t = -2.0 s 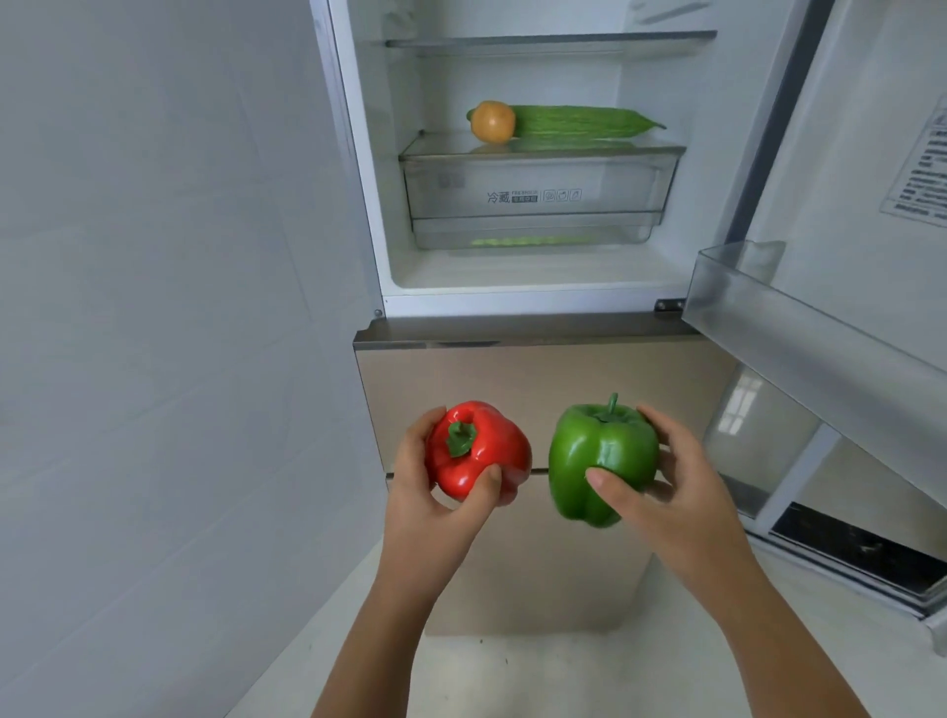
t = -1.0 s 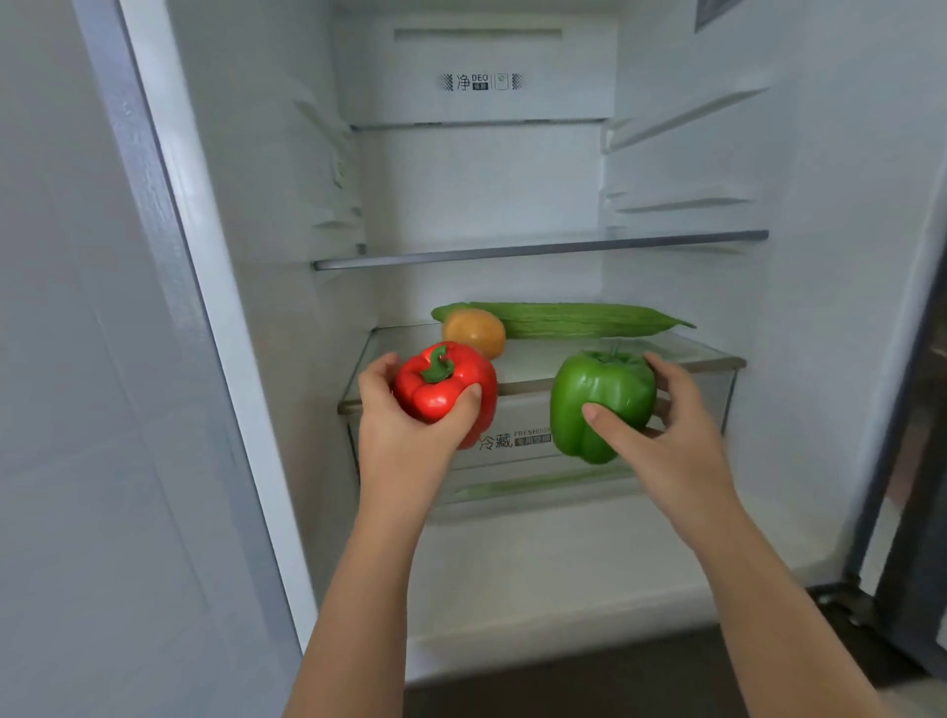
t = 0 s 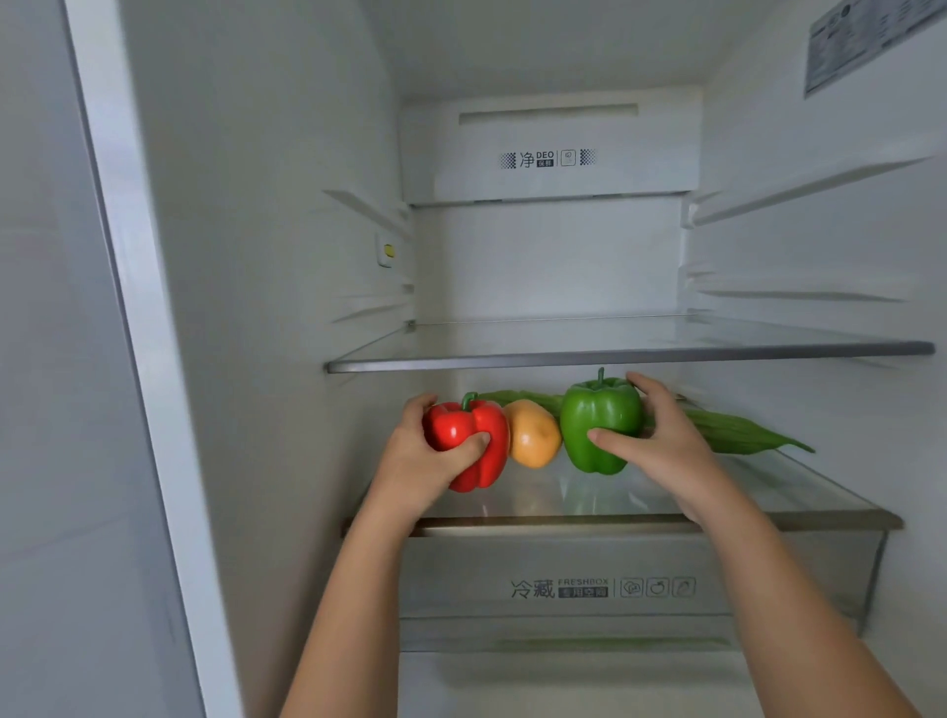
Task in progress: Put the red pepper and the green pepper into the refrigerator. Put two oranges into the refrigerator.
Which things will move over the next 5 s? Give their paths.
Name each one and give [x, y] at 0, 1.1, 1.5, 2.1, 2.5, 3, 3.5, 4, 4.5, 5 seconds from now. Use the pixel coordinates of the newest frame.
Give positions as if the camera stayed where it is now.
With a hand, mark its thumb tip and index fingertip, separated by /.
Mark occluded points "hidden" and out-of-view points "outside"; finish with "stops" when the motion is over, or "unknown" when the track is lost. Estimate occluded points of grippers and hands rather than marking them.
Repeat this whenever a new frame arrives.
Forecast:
left hand: [488, 436]/[447, 388] [468, 474]/[412, 406] [456, 689]/[440, 585] outside unknown
right hand: [586, 432]/[619, 366] [594, 470]/[651, 399] [552, 661]/[592, 560] outside unknown

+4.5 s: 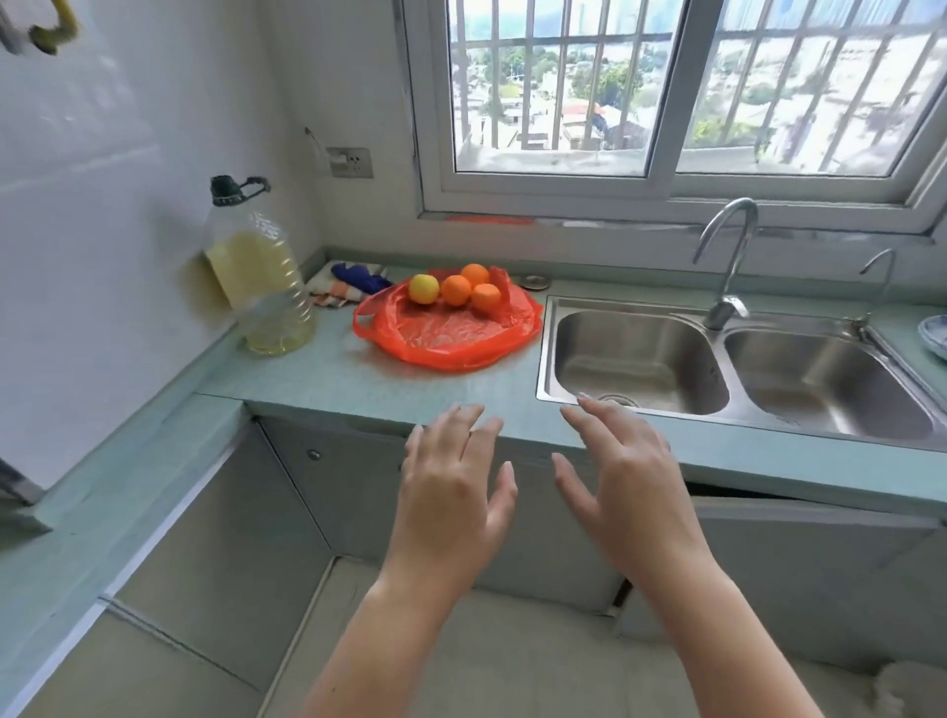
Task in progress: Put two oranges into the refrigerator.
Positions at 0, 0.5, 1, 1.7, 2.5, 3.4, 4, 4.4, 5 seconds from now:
round orange: [456, 290] [456, 290] [456, 290] [456, 290] [459, 287] [444, 266] [455, 247] [497, 286] [671, 373]
slightly flattened orange: [485, 298] [485, 298] [485, 298] [485, 298] [482, 296] [482, 270] [504, 260] [545, 313] [749, 463]
left hand: [505, 463]/[495, 421] [458, 360]/[454, 344] [422, 290]/[422, 284] [445, 268]/[442, 270] [466, 292]/[459, 275] [454, 268]/[439, 249] [463, 250]/[459, 235] [497, 289]/[510, 275] [666, 392]/[700, 354]
right hand: [558, 459]/[569, 411] [504, 362]/[514, 335] [455, 290]/[466, 275] [477, 285]/[483, 271] [471, 295]/[481, 283] [467, 270]/[481, 251] [486, 261]/[503, 235] [522, 305]/[551, 283] [709, 431]/[779, 416]

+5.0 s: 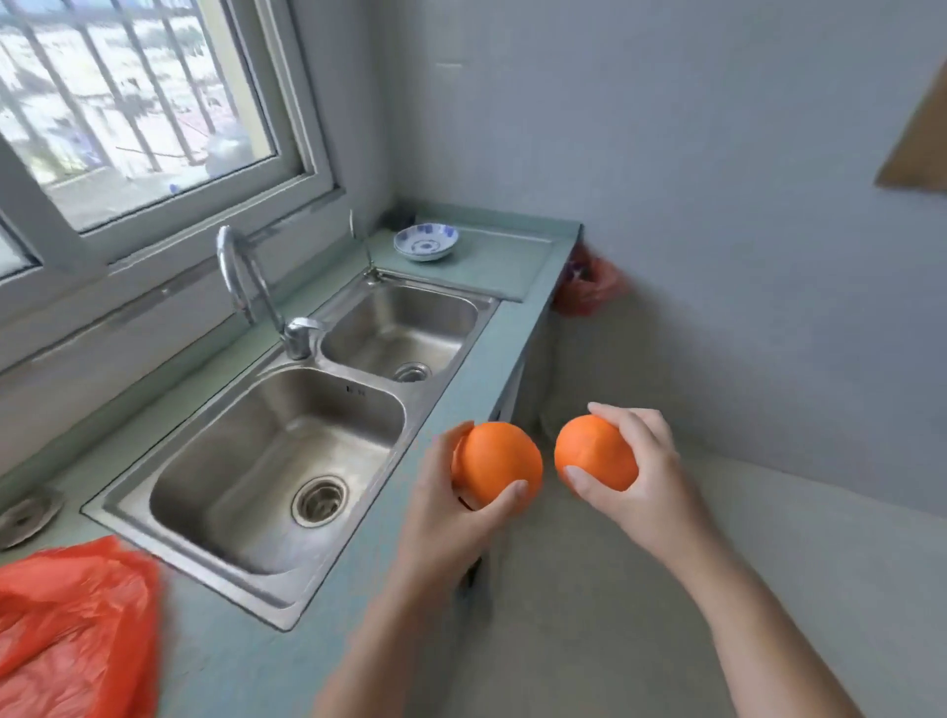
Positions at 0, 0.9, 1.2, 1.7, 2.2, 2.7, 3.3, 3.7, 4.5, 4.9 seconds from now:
round orange: [497, 466] outside outside outside outside hidden hidden hidden hidden hidden
slightly flattened orange: [596, 454] outside outside outside hidden hidden hidden hidden hidden hidden
left hand: [530, 491]/[486, 421] outside outside outside outside unknown
right hand: [565, 470]/[582, 404] outside outside outside unknown

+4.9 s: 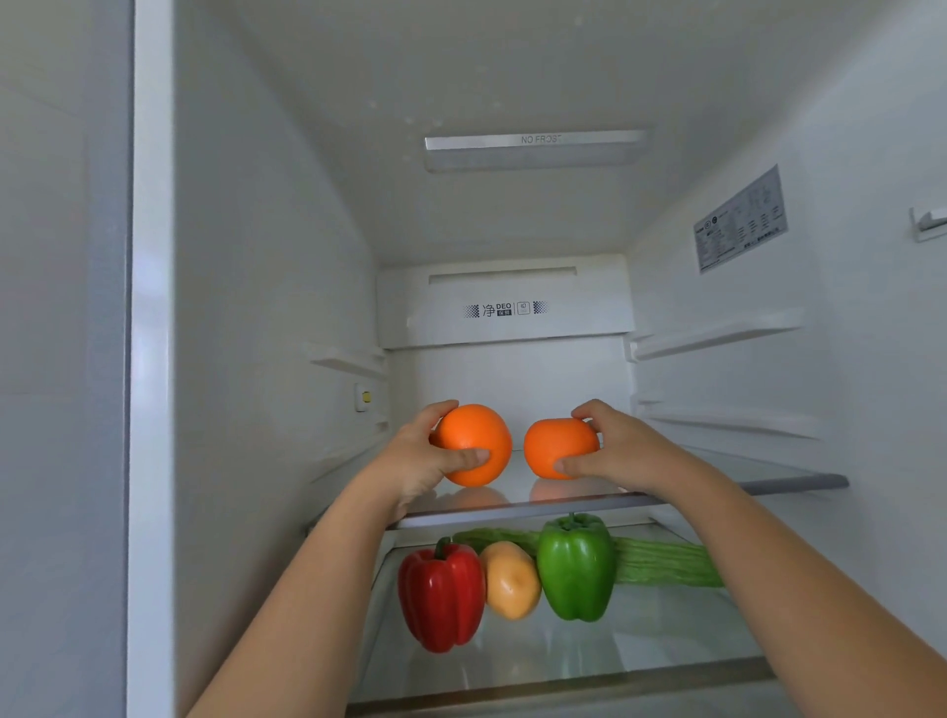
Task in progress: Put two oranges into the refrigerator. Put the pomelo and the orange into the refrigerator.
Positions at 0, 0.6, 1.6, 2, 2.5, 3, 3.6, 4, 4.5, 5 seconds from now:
left hand: [489, 451]/[464, 398] [483, 447]/[461, 396] [465, 585]/[455, 522] outside outside unknown
right hand: [550, 464]/[564, 406] [545, 464]/[558, 404] [550, 566]/[556, 519] outside outside unknown

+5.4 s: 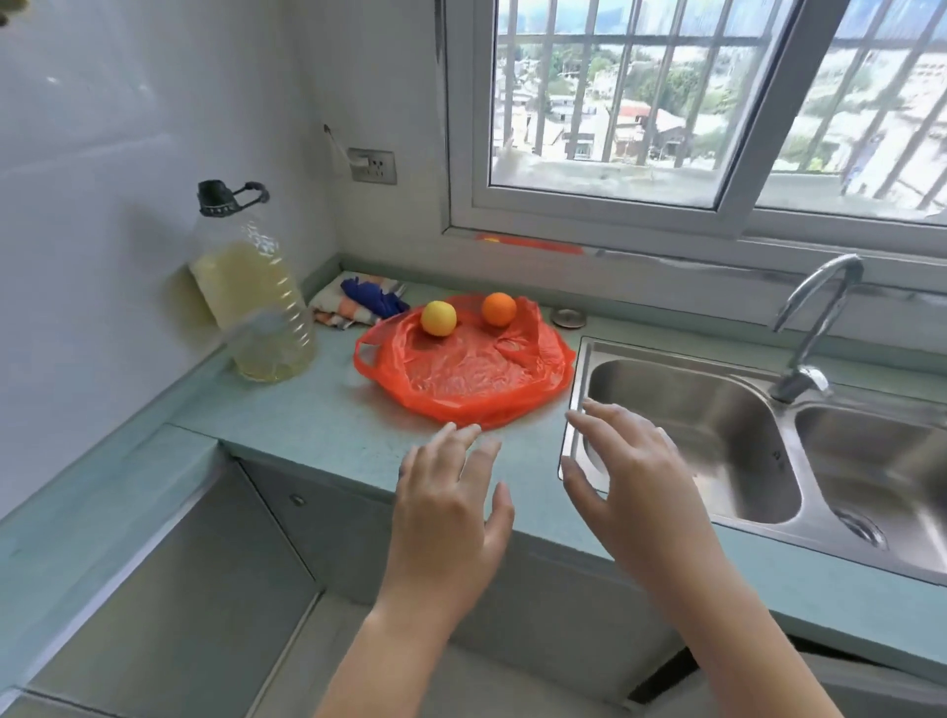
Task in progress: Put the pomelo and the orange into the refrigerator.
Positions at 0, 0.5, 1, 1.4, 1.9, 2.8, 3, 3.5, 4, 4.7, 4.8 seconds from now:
round orange: [499, 309] [499, 309] [499, 309] [499, 309] [498, 309] [499, 315] [497, 309] [499, 293] [499, 295] [606, 443] [658, 498]
yellow pomelo: [438, 318] [438, 318] [438, 318] [438, 318] [440, 317] [442, 320] [445, 312] [435, 292] [431, 285] [524, 399] [573, 437]
left hand: [499, 481]/[492, 440] [386, 336]/[390, 321] [405, 297]/[407, 292] [427, 308]/[424, 295] [447, 313]/[436, 299] [454, 322]/[438, 298] [458, 313]/[441, 289] [448, 291]/[431, 263] [442, 288]/[429, 250] [523, 413]/[539, 363] [569, 455]/[593, 403]
right hand: [566, 459]/[569, 418] [433, 331]/[444, 311] [460, 314]/[468, 293] [481, 304]/[489, 287] [490, 306]/[502, 292] [485, 315]/[507, 290] [482, 309]/[504, 283] [478, 297]/[507, 265] [468, 299]/[506, 260] [554, 438]/[624, 402] [600, 485]/[687, 456]

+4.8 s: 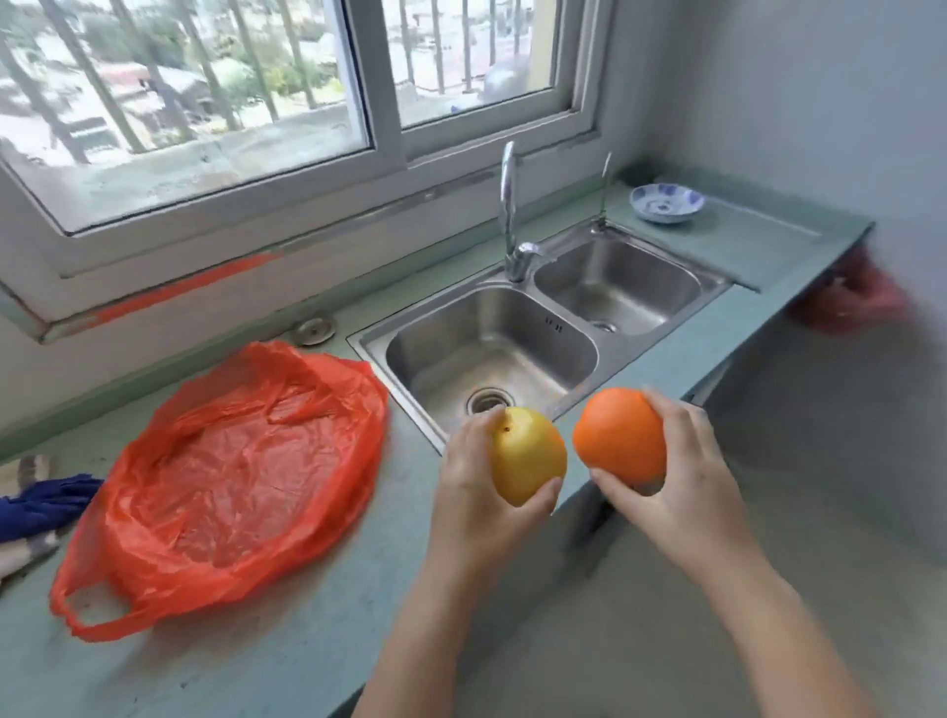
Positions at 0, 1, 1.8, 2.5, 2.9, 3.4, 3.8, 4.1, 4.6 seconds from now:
yellow pomelo: [522, 456] outside hidden hidden hidden hidden hidden hidden hidden
left hand: [563, 482]/[513, 408] outside unknown

